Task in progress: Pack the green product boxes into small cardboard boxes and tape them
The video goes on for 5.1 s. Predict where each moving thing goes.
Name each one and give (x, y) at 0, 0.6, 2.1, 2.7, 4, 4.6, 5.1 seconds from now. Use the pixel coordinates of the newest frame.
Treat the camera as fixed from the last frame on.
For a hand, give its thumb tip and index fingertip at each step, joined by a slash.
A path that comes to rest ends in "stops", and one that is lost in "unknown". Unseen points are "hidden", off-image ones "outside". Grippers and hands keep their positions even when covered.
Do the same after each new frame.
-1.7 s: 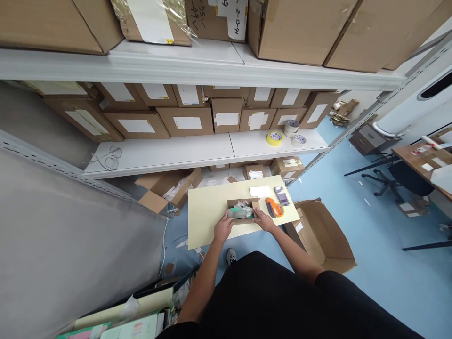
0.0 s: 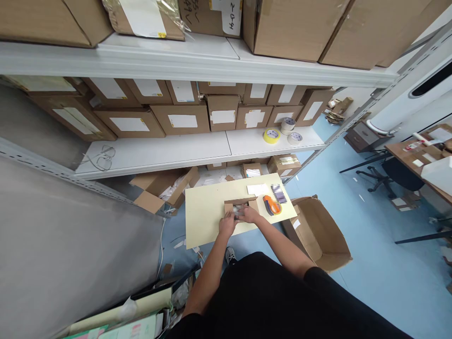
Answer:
orange and blue tape dispenser: (272, 204) (272, 204) (272, 204) (272, 204) (274, 202) (274, 203) (262, 199)
left hand: (237, 221)/(236, 217) (237, 215)/(234, 211) (238, 220)/(237, 209) (242, 221)/(242, 211) (244, 220)/(242, 209) (241, 224)/(241, 208) (245, 217)/(246, 205)
right hand: (237, 218)/(237, 213) (251, 215)/(247, 208) (251, 216)/(249, 208) (251, 221)/(248, 210) (272, 212)/(271, 206) (269, 207)/(270, 206) (264, 205)/(264, 207)

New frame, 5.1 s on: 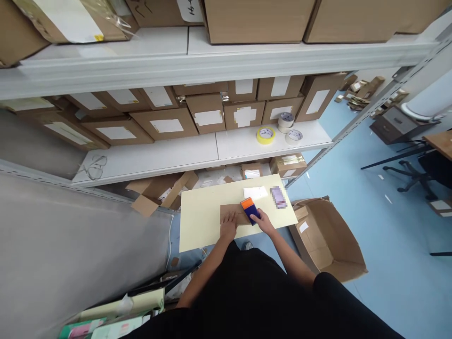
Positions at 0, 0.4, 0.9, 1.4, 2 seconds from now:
orange and blue tape dispenser: (251, 210) (250, 215) (255, 222) (255, 225) (255, 219)
left hand: (237, 224)/(239, 212) (235, 222)/(235, 211) (248, 215)/(250, 218) (248, 217)/(249, 217) (241, 211)/(243, 212)
right hand: (253, 216)/(255, 217) (252, 220)/(253, 219) (256, 230)/(255, 225) (256, 233)/(255, 227) (257, 228)/(259, 223)

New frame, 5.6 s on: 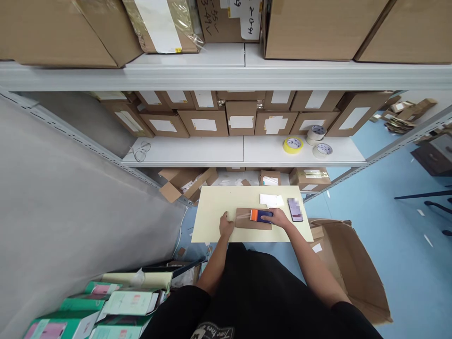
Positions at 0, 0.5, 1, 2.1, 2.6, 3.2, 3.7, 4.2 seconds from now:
orange and blue tape dispenser: (261, 216) (263, 215) (281, 219) (283, 218) (283, 218) (292, 218) (283, 218) (282, 221)
left hand: (232, 221)/(226, 211) (240, 225)/(244, 207) (239, 223)/(243, 207) (258, 228)/(262, 210) (260, 229)/(262, 210) (260, 228)/(263, 210) (265, 220)/(262, 209) (263, 211)/(260, 204)
right hand: (262, 216)/(267, 217) (262, 217)/(269, 215) (279, 219)/(287, 220) (281, 219)/(288, 219) (281, 218)/(288, 219) (289, 218)/(296, 219) (281, 219)/(288, 219) (281, 221)/(286, 224)

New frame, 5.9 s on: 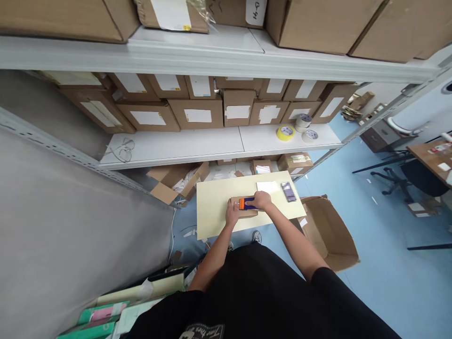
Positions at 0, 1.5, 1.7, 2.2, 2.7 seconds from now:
small cardboard box: (243, 208) (247, 211) (250, 210) (236, 208) (230, 208)
orange and blue tape dispenser: (247, 203) (248, 208) (273, 210) (255, 205) (230, 202)
left hand: (237, 203)/(232, 196) (233, 204)/(229, 201) (238, 203)/(234, 200) (221, 200)/(215, 198) (219, 199)/(219, 198)
right hand: (244, 205)/(254, 200) (246, 207)/(254, 206) (270, 208)/(279, 208) (255, 203)/(263, 206) (228, 202)/(237, 199)

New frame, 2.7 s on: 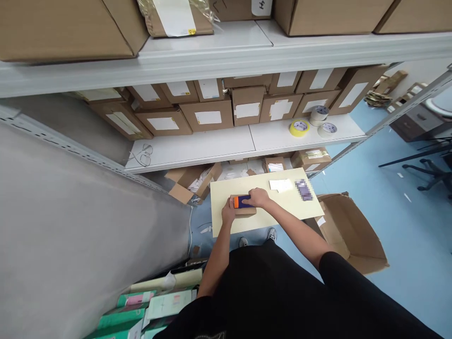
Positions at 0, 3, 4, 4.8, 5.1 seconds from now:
small cardboard box: (243, 206) (259, 191) stops
orange and blue tape dispenser: (242, 202) (284, 201) stops
white shipping label: (280, 185) (282, 181) (285, 180) stops
left hand: (231, 198)/(231, 197) (278, 181)/(273, 178) (280, 179)/(280, 181) (281, 175)/(279, 178) (280, 173)/(276, 177)
right hand: (240, 201)/(250, 198) (286, 189)/(285, 180) (290, 186)/(289, 182) (295, 181)/(290, 174) (294, 179)/(289, 178)

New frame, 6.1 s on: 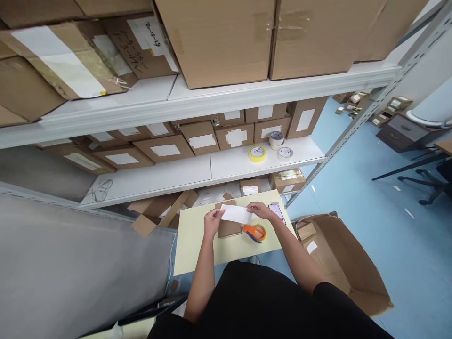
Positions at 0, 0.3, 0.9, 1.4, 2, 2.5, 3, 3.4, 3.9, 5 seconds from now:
white shipping label: (235, 214) (221, 210) (223, 206) (227, 205) (227, 206) (227, 208) (238, 223) (240, 217) (231, 215) (119, 252)
label backing paper: hidden hidden hidden hidden hidden hidden hidden (246, 205) hidden (148, 216)
left hand: (225, 210)/(225, 212) (213, 210)/(212, 211) (226, 218)/(226, 215) (232, 216)/(229, 214) (231, 217)/(229, 215) (231, 218)/(229, 216) (238, 219)/(231, 214) (233, 215)/(239, 214) (231, 218)/(231, 221) (113, 253)/(123, 252)
right hand: (247, 211)/(247, 213) (252, 204)/(251, 207) (238, 222)/(236, 219) (240, 221)/(239, 221) (241, 223)/(241, 223) (240, 225)/(240, 224) (245, 222)/(243, 224) (245, 220)/(245, 222) (232, 218)/(235, 220) (147, 216)/(153, 215)

